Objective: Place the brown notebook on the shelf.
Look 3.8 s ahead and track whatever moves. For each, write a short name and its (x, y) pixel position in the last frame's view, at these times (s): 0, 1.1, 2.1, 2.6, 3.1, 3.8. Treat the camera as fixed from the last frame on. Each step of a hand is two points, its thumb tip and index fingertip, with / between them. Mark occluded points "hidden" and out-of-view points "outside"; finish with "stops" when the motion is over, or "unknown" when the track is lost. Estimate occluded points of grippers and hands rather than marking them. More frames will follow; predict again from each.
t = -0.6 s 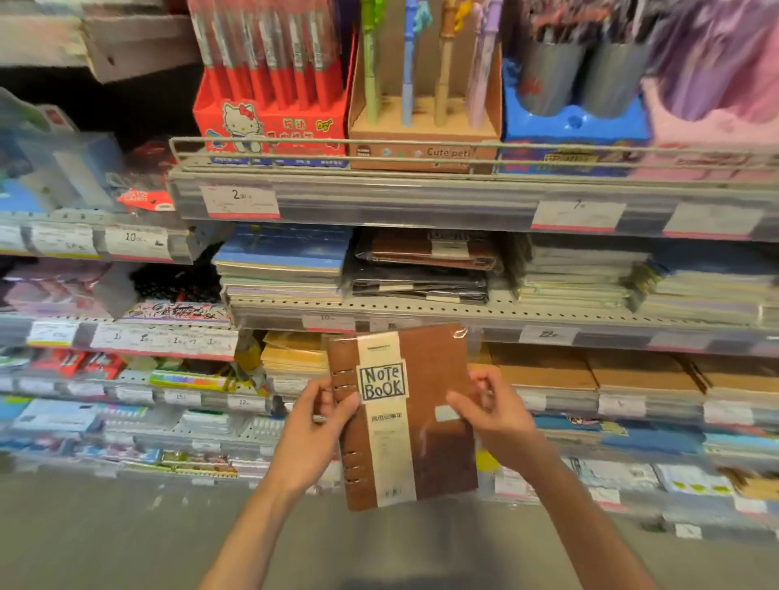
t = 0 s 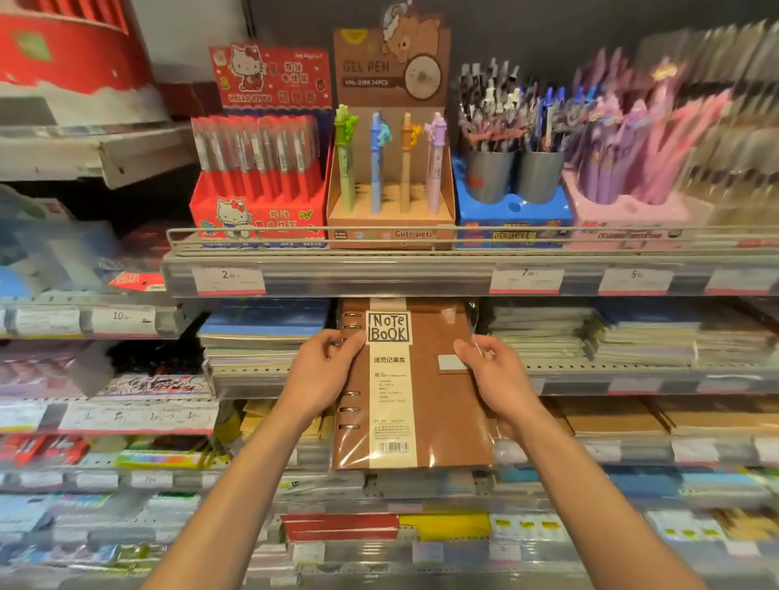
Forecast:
brown notebook with cream paper band: (411, 380) (401, 326) (400, 313) stops
left hand: (367, 327)/(354, 334) (365, 324)/(340, 300) stops
right hand: (455, 336)/(463, 334) (443, 336)/(456, 326) (430, 330)/(455, 300) (427, 324)/(450, 302) (432, 327)/(456, 300) (429, 330)/(458, 298)

